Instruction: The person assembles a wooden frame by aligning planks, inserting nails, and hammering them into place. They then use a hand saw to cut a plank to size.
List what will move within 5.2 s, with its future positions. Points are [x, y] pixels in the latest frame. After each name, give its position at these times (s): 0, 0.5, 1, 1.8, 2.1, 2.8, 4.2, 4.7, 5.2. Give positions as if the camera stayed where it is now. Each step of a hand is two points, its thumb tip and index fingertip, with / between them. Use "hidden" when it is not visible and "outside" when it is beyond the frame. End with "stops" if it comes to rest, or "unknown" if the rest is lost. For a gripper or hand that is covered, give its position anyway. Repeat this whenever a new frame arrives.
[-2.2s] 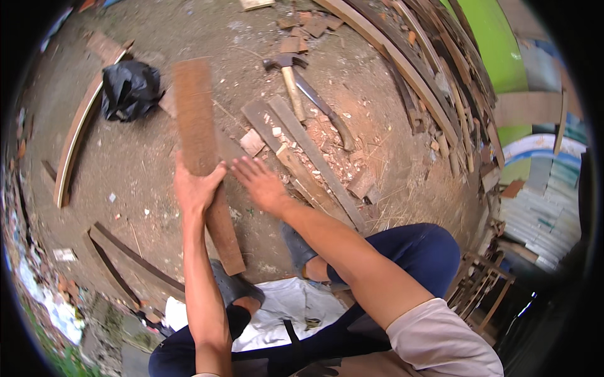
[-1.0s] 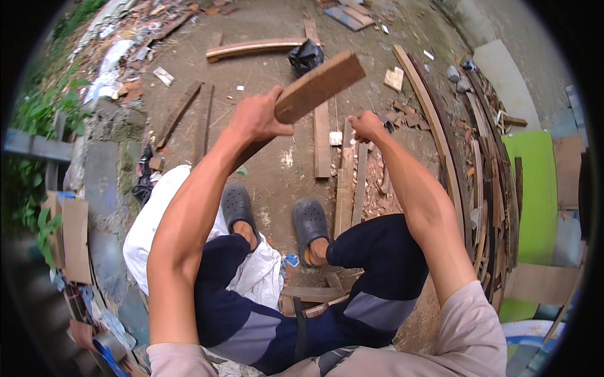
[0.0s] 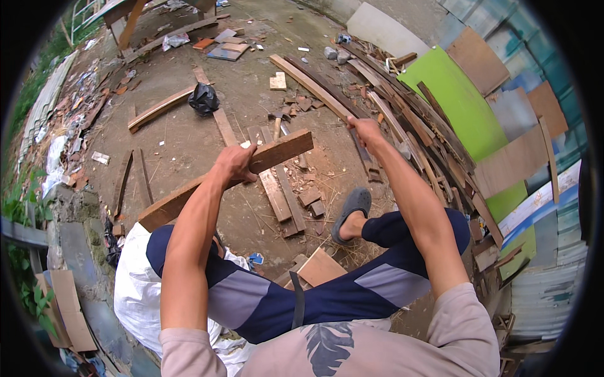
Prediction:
reddish-brown wooden plank: [228, 176] [235, 184] [252, 194] [246, 200] [247, 202] [242, 200] [245, 204] [243, 197] [248, 195]
hand saw with wooden handle: [364, 156] [364, 156] [364, 156] [354, 165] [349, 163] [343, 133] [329, 149] [337, 174] [302, 176]
left hand: [253, 181]/[250, 154] [258, 194]/[258, 171] [256, 208]/[266, 180] [246, 204]/[245, 190] [248, 210]/[246, 194] [256, 203]/[250, 187] [255, 208]/[249, 187] [278, 201]/[270, 177] [279, 182]/[272, 176]
right hand: [348, 117]/[349, 129] [355, 177]/[358, 184] [362, 193]/[373, 190] [354, 193]/[359, 190] [350, 181]/[356, 182] [368, 134]/[372, 140] [344, 168]/[346, 171] [334, 199]/[340, 198] [304, 213]/[310, 211]

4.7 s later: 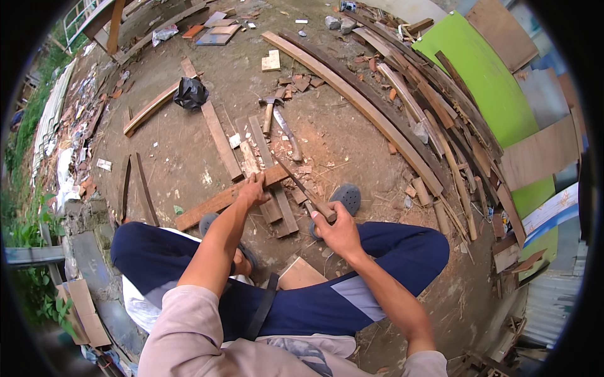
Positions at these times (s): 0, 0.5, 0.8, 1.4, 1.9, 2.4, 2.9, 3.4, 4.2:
hand saw with wooden handle: [305, 191] [281, 193] stops
left hand: [270, 197]/[263, 171] [269, 179]/[263, 171] stops
right hand: [313, 212]/[325, 207] [289, 220]/[297, 215] [286, 227]/[294, 214] [287, 220]/[294, 209] [288, 220]/[294, 211] [288, 217]/[293, 207] [287, 216]/[293, 207] [290, 225]/[297, 215] [290, 226]/[296, 217]

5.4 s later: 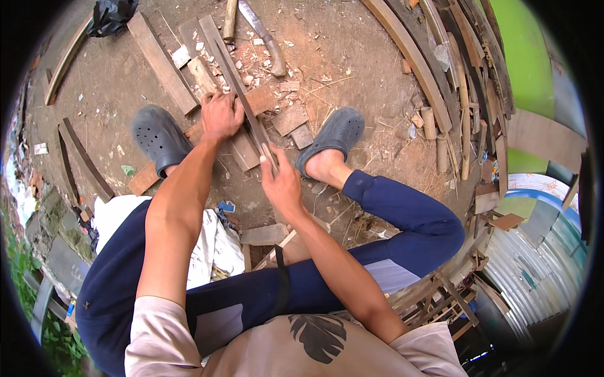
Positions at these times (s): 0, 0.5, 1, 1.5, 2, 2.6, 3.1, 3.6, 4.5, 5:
hand saw with wooden handle: [252, 123] [249, 116] [254, 128] [250, 122] [325, 177] [297, 169] [287, 175] [273, 141] [278, 163] [282, 171]
left hand: [240, 103]/[234, 99] [239, 102]/[233, 99] [238, 102]/[232, 98] [239, 100]/[232, 96] [222, 130]/[209, 101] [245, 108]/[231, 92] [247, 90]/[240, 96] [245, 95]/[238, 97] stops
right hand: [266, 164]/[273, 150] [262, 155]/[269, 142] [265, 167]/[272, 156] [253, 151]/[266, 134] [327, 225]/[344, 177] [308, 213]/[320, 179] [297, 229]/[307, 196] [281, 194]/[293, 154] [288, 216]/[298, 217] [290, 224]/[297, 223]

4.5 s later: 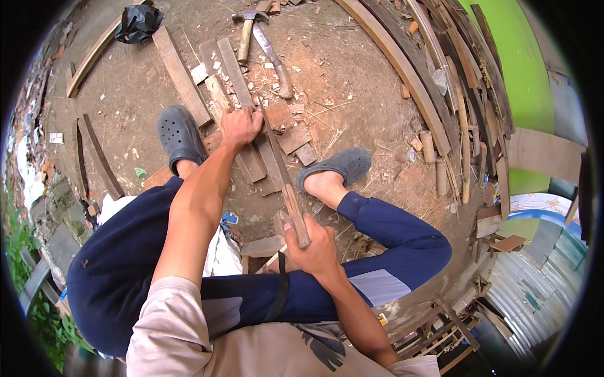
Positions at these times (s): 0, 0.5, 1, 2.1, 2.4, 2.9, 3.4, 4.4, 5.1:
hand saw with wooden handle: [281, 172] [284, 181] [283, 172] [268, 117] [264, 116] [263, 109] [284, 166] [281, 159] [279, 166]
right hand: [286, 221]/[295, 224] [288, 229]/[294, 230] [284, 216]/[288, 214] [274, 161]/[278, 163] [268, 158]/[273, 160] [269, 148]/[276, 151] [287, 213]/[293, 213] [286, 200]/[289, 195] [281, 210]/[286, 205]

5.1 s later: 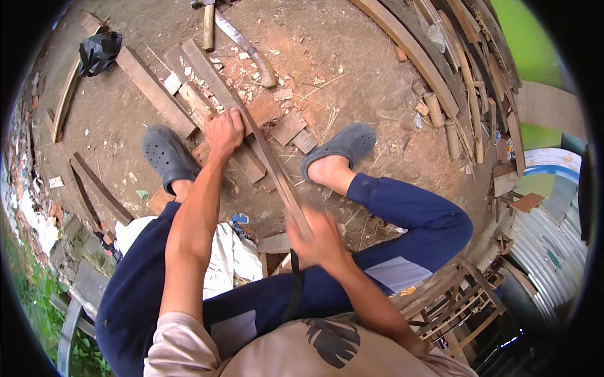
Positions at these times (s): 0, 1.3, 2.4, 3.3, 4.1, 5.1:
hand saw with wooden handle: [275, 168] [268, 151] [259, 124] [260, 122] [292, 176] [268, 133]
left hand: [235, 108]/[234, 117] [256, 136]/[236, 112] stops
right hand: [285, 215]/[289, 208] [282, 194]/[284, 157] [286, 179]/[281, 141] [293, 178]/[288, 145] [315, 225]/[310, 188] [297, 188]/[293, 156]

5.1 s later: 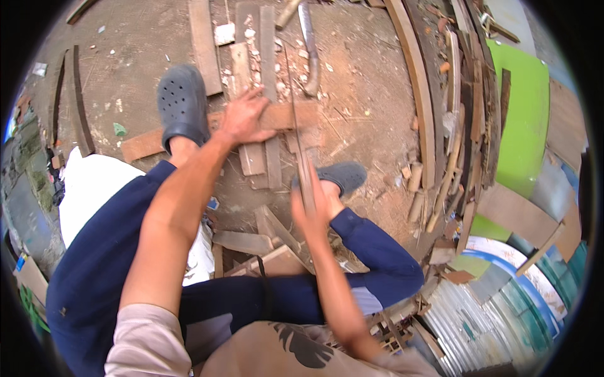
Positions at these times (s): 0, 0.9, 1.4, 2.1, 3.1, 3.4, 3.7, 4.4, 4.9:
reddish-brown wooden plank: [219, 123] [218, 126] [220, 121] [216, 123] [212, 122] [217, 125] [217, 134] [216, 142] [214, 120]
hand saw with wooden handle: [297, 137] [292, 117] [295, 99] [312, 219] [378, 212] [380, 205] [375, 200] [370, 207] [369, 211]
left hand: [269, 130]/[265, 102] [266, 127]/[261, 100] [271, 131]/[267, 102] [267, 126]/[261, 96] [287, 120]/[269, 89] [289, 125]/[273, 97] [287, 132]/[277, 107] [284, 137]/[279, 117] [268, 113]/[257, 92]
right hand: [301, 199]/[311, 168] [299, 224]/[310, 192] [297, 165]/[308, 133] [316, 282]/[329, 254] [366, 268]/[383, 246] [366, 265]/[382, 241] [363, 260]/[379, 236] [362, 262]/[380, 238] [358, 265]/[379, 241]

